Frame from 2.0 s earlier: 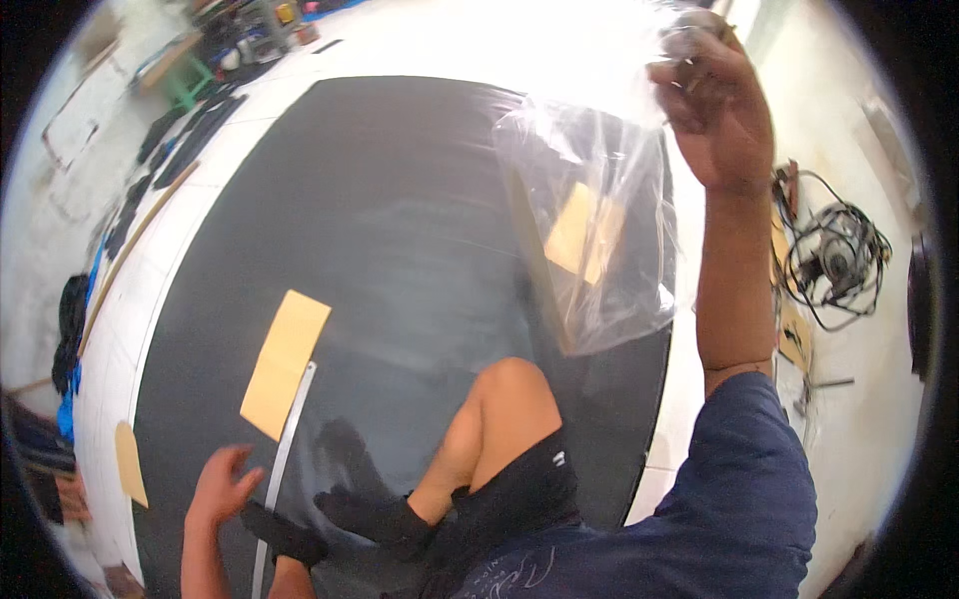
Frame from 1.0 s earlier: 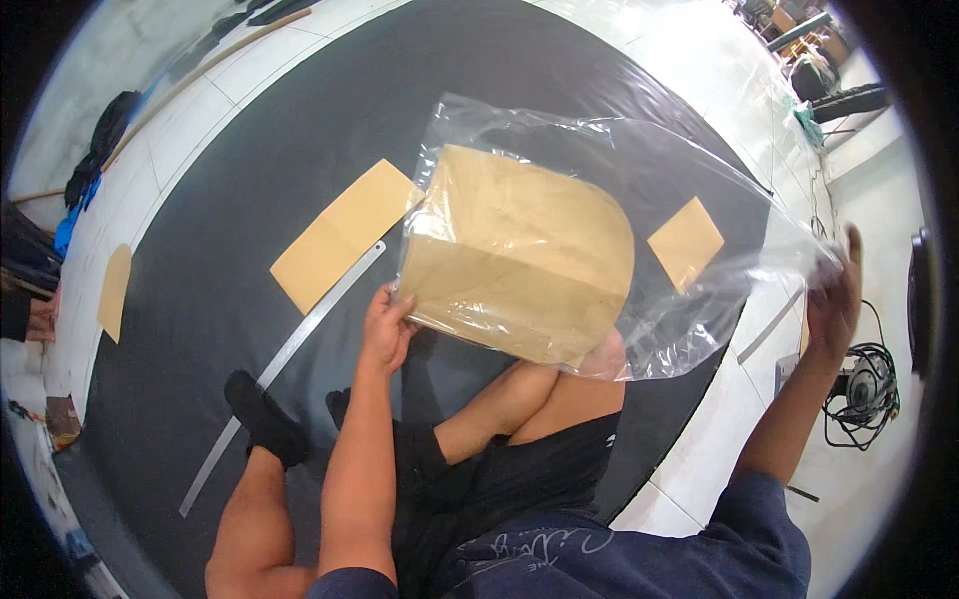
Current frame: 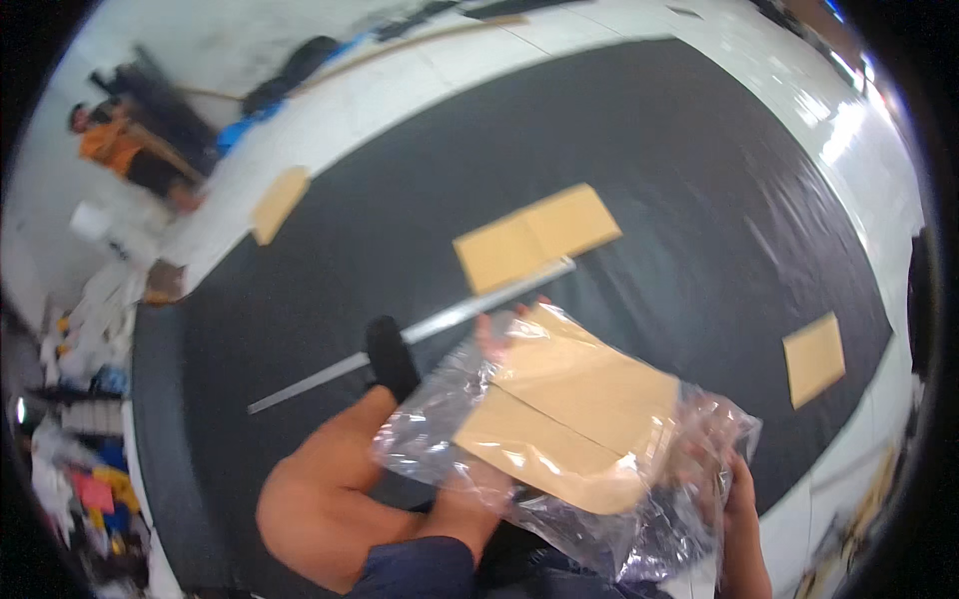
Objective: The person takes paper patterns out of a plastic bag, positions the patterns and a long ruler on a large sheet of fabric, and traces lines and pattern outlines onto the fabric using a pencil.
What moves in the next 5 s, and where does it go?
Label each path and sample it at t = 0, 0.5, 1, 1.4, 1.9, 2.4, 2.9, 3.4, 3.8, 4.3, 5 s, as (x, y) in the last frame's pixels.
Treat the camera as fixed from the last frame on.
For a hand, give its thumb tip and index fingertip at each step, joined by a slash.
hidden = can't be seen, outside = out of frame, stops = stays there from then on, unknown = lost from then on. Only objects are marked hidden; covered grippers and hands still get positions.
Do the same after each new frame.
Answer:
clear plastic bag of paper patterns: (569, 437) (585, 448) (599, 440) (608, 444) (615, 460) (623, 460) (632, 471) (605, 505) (591, 512) (558, 459) (611, 414)
left hand: (497, 317)/(514, 310) (494, 324)/(525, 321) (516, 338)/(544, 337) (516, 334)/(554, 336) (524, 345)/(559, 348) (538, 345)/(568, 333) (534, 332)/(567, 330) (531, 328)/(561, 328) (532, 322)/(562, 323) (503, 312)/(533, 310) (501, 322)/(521, 322)
right hand: (726, 452)/(709, 428) (656, 490)/(668, 448) (647, 445)/(672, 412) (659, 456)/(678, 423) (641, 497)/(636, 470) (674, 470)/(727, 413) (609, 526)/(609, 474) (584, 572)/(582, 506) (561, 582)/(546, 519) (576, 535)/(557, 504) (757, 433)/(755, 417)

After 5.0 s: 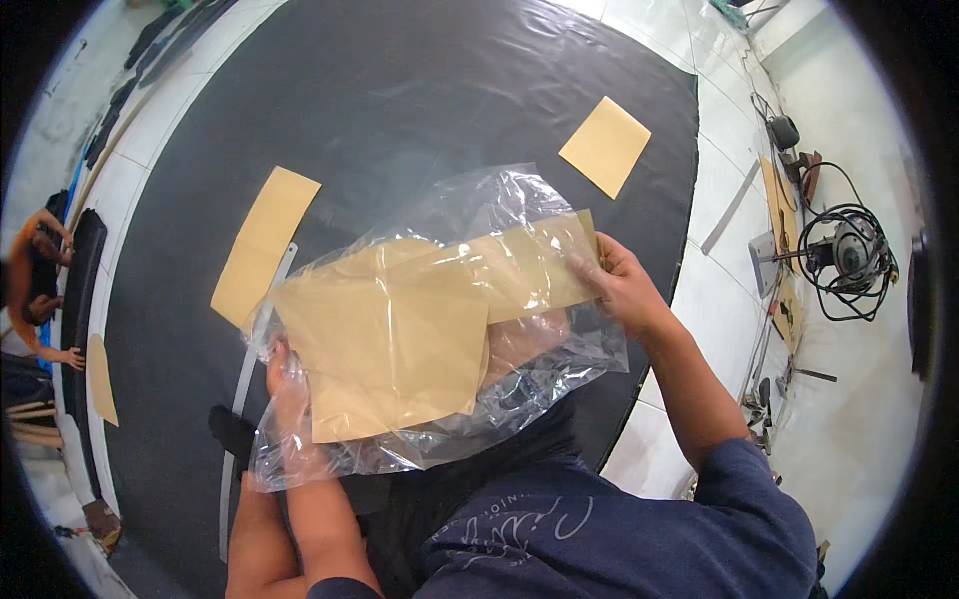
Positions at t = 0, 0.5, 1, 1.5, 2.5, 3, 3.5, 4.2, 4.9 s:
clear plastic bag of paper patterns: (435, 337) (419, 342) (406, 345) (396, 337) (433, 388) (427, 385) (441, 390) (427, 317) (433, 315)
rectangular tan paper pattern: (517, 270) (519, 269) (524, 284) (485, 309) hidden hidden hidden hidden hidden
left hand: (278, 341)/(295, 326) (273, 355)/(274, 330) (288, 347)/(279, 316) (278, 341)/(271, 304) (280, 349)/(301, 302) (268, 354)/(297, 301) (271, 355)/(307, 304) (260, 353)/(296, 299) (259, 351)/(298, 300)
right hand: (571, 261)/(562, 246) (596, 251)/(586, 241) (593, 256)/(585, 244) (536, 299)/(513, 275) (521, 446)/(498, 441) (516, 430)/(499, 415) (479, 411)/(449, 391) (379, 291)/(360, 270) (474, 260)/(470, 216)

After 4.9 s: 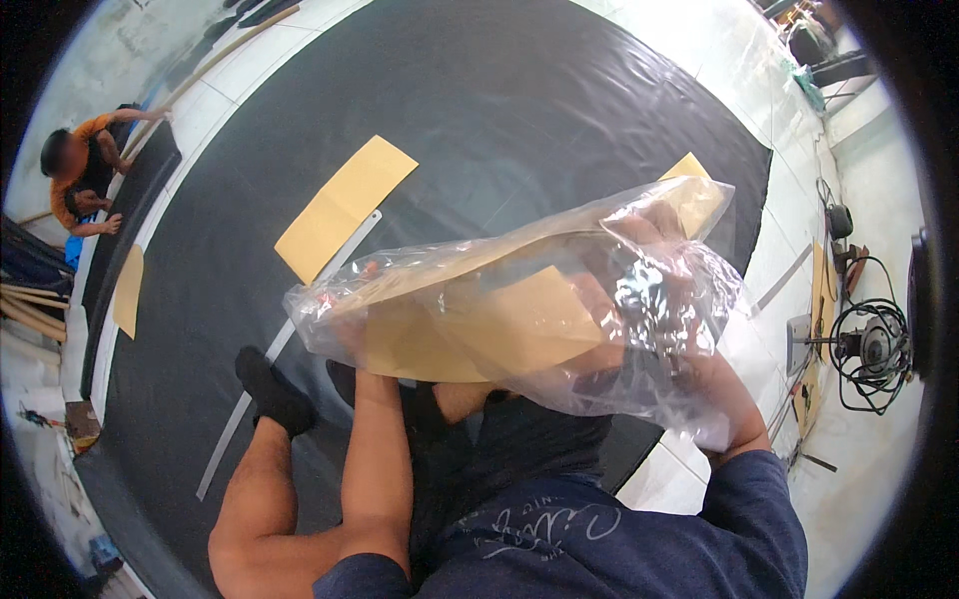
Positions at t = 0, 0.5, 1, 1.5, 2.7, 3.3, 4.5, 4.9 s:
clear plastic bag of paper patterns: (517, 307) (520, 224) (518, 216) (480, 221) (448, 252) (429, 258) stops
rectangular tan paper pattern: hidden hidden hidden hidden hidden (470, 235) (301, 145) (183, 243)
left hand: (321, 301)/(375, 263) (312, 276)/(361, 243) (347, 264)/(375, 248) (357, 258)/(370, 247) (333, 255)/(355, 257) (317, 271)/(330, 278) (326, 200)/(330, 178) (211, 259)/(203, 252)
right hand: (582, 263)/(589, 223) (593, 160)/(609, 137) (601, 151)/(607, 138) (593, 201)/(604, 156) (521, 255)/(528, 245) (523, 205)/(536, 201) (399, 165)/(406, 103) (598, 129)/(603, 138)

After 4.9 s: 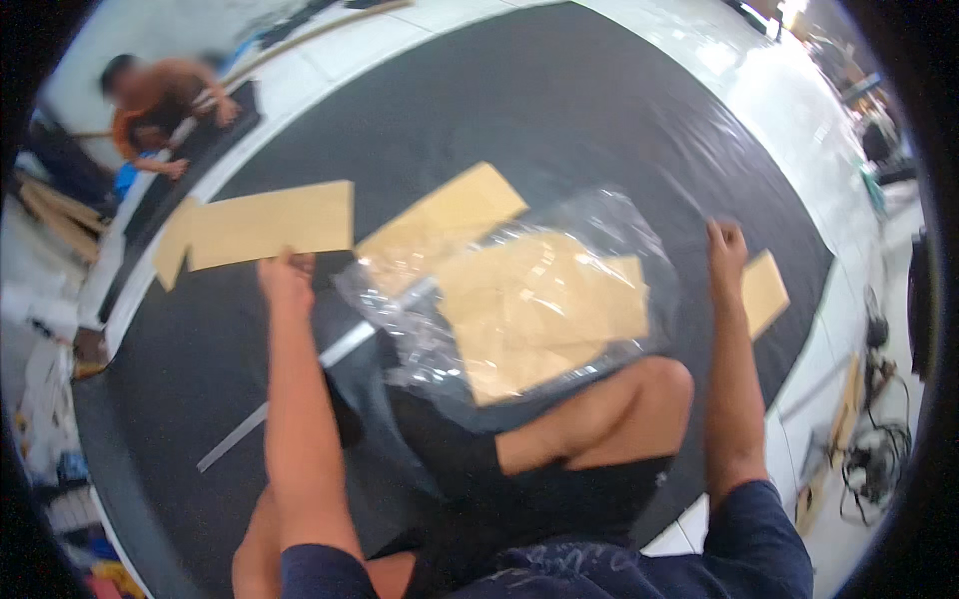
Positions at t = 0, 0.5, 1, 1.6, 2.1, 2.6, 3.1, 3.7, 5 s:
clear plastic bag of paper patterns: (517, 307) (522, 316) (511, 312) (514, 316) (510, 314) (505, 313) (514, 320) (502, 312) (497, 312)
rectangular tan paper pattern: (270, 225) (271, 200) (254, 195) (253, 206) (244, 205) (243, 103) stops
rectangular tan paper pattern: hidden hidden hidden hidden hidden hidden hidden (599, 292) (699, 256)
left hand: (290, 245)/(282, 234) (275, 213)/(269, 207) (260, 201)/(256, 197) (265, 208)/(255, 206) (257, 208)/(248, 211) (298, 234)/(292, 230) (383, 288)/(379, 283) (378, 310)/(376, 304) (368, 302)/(364, 294)
right hand: (709, 222)/(710, 231) (608, 275)/(618, 261) (582, 300)/(596, 275) (581, 306)/(600, 278) (579, 307)/(597, 275) (569, 300)/(578, 281) (555, 309)/(564, 298) (563, 281)/(574, 255) (732, 244)/(725, 242)

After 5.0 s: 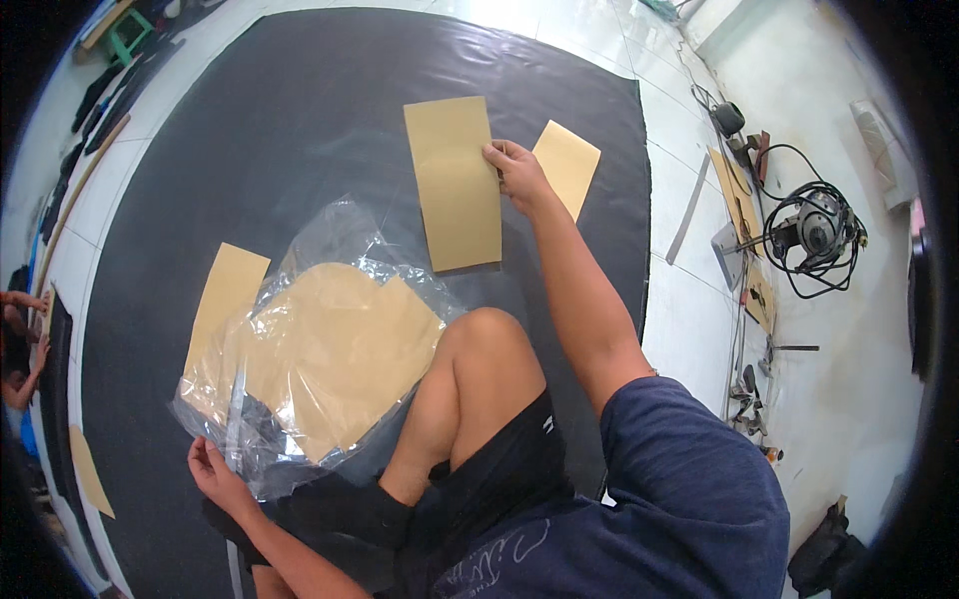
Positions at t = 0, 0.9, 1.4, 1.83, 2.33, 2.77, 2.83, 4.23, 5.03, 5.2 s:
clear plastic bag of paper patterns: (322, 359) (327, 349) (312, 351) (320, 346) (322, 346) (461, 198) (511, 183) (611, 313) hidden hidden
rectangular tan paper pattern: (454, 183) (423, 207) (403, 229) (380, 289) hidden hidden hidden hidden hidden hidden
thin yellow pencil: hidden (481, 240) (467, 249) (421, 265) hidden hidden hidden hidden hidden hidden
left hand: (205, 443)/(201, 436) (205, 449)/(202, 445) (233, 445)/(226, 444) (239, 446)/(224, 445) (226, 439)/(210, 437) outside unknown
right hand: (481, 146)/(475, 148) (461, 214)/(461, 208) (444, 236)/(438, 239) (408, 298)/(435, 294) (408, 241)/(409, 238) (684, 147)/(682, 129) (714, 162)/(708, 153) (459, 143)/(486, 131) (142, 446)/(132, 423) (145, 420)/(135, 413)

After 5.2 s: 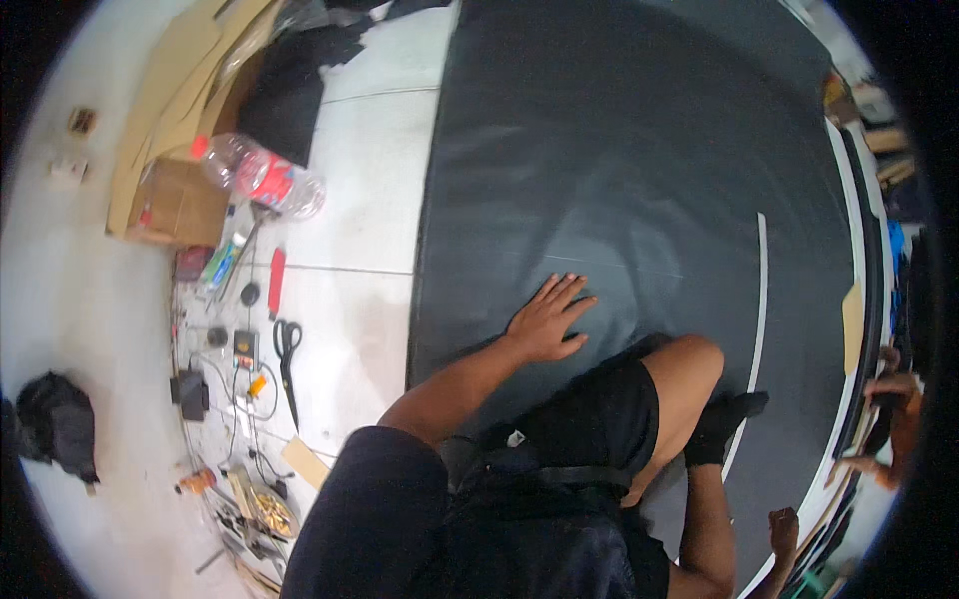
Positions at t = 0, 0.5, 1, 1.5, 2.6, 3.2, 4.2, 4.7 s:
long creased tan paper pattern: (708, 541) (708, 541) (708, 541) (708, 541) (708, 541) (708, 541) (681, 550) (689, 541)
long metal ruler: (758, 344) (758, 344) (758, 344) (758, 344) (758, 344) (758, 344) (758, 344) (744, 438)
thin yellow pencil: hidden hidden hidden hidden (746, 403) (797, 464) hidden hidden
thin yellow pencil: hidden hidden hidden hidden (748, 387) (803, 449) hidden hidden
left hand: (581, 335)/(588, 295) (276, 263)/(267, 263) (254, 264)/(248, 263) (271, 250)/(260, 248) (725, 382)/(744, 370) (618, 259)/(614, 219) (726, 265)/(722, 232) (734, 298)/(748, 248)
right hand: (772, 514)/(777, 516) (808, 479)/(811, 481) (794, 557)/(793, 563) unknown

